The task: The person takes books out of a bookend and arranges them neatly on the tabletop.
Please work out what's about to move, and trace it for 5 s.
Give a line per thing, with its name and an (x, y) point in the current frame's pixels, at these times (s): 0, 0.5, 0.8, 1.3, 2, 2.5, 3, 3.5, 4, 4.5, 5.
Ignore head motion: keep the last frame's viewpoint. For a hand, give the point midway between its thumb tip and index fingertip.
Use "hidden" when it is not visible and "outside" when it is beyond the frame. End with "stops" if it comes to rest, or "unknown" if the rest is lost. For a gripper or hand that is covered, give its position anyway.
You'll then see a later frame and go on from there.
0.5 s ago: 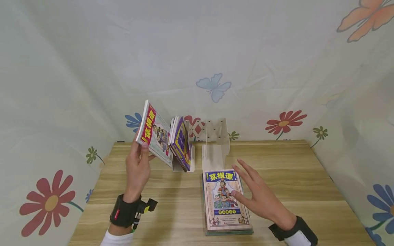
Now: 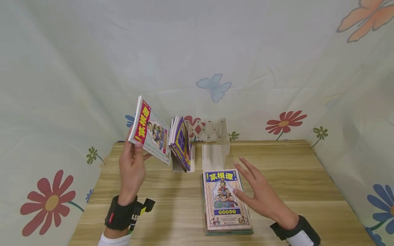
white book with pink title banner: (151, 131) (145, 127) (153, 129) (175, 140) (200, 161) (211, 177) (216, 189) (218, 191) (220, 193) (221, 192) (223, 187)
left hand: (143, 133) (134, 133) (137, 135) (160, 145) (182, 156) (189, 167) (193, 177) (197, 182) (198, 182) (200, 181) (205, 185)

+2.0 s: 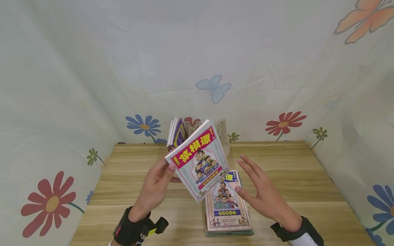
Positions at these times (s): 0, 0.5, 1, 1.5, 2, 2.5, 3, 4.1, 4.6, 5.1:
white book with pink title banner: (200, 161) (211, 178) (216, 189) (217, 191) (220, 193) (221, 192) (223, 188) (226, 190) (228, 194) (228, 194)
left hand: (182, 157) (189, 167) (193, 177) (197, 182) (198, 182) (200, 181) (205, 185) (206, 187) (206, 188) (207, 191)
right hand: (239, 173) (239, 174) (237, 178) (236, 185) (239, 186) (242, 186) (243, 185) (244, 178) (248, 179) (248, 182)

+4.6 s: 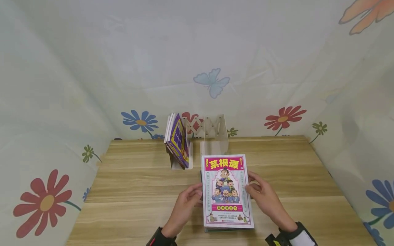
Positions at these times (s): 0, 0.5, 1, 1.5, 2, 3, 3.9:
left hand: (205, 185) (205, 188) (206, 190) (207, 191) (206, 192) (207, 193) (199, 185)
right hand: (247, 176) (247, 178) (245, 181) (242, 185) (240, 188) (237, 192) (234, 191)

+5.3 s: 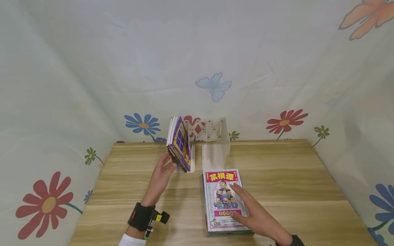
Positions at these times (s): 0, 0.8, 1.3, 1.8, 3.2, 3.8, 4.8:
dark Sherlock Holmes book: (172, 146) (172, 146) (174, 145) (177, 143) (174, 145) (170, 144) (159, 136)
left hand: (176, 157) (178, 154) (181, 152) (184, 148) (178, 144) (171, 142) (156, 137)

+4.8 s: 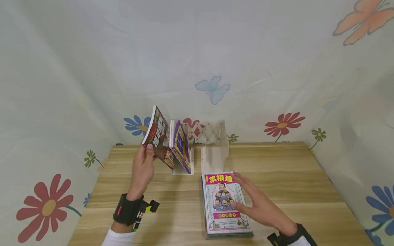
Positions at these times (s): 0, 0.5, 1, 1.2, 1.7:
dark Sherlock Holmes book: (159, 139) (153, 135) (151, 130) (156, 132) (175, 142)
left hand: (156, 140) (146, 138) (136, 138) (137, 139) (153, 140)
right hand: (234, 186) (235, 183) (236, 181) (237, 179) (238, 171)

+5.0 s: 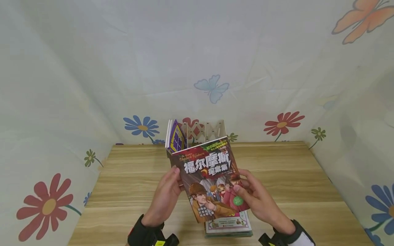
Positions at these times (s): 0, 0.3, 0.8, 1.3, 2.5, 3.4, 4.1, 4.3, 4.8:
dark Sherlock Holmes book: (210, 180) (215, 177) (218, 178) (223, 182) (226, 193) (224, 200) stops
left hand: (186, 164) (194, 172) (201, 180) (205, 184) (208, 190) (208, 194) stops
right hand: (235, 176) (240, 176) (243, 176) (243, 180) (246, 192) (244, 196) stops

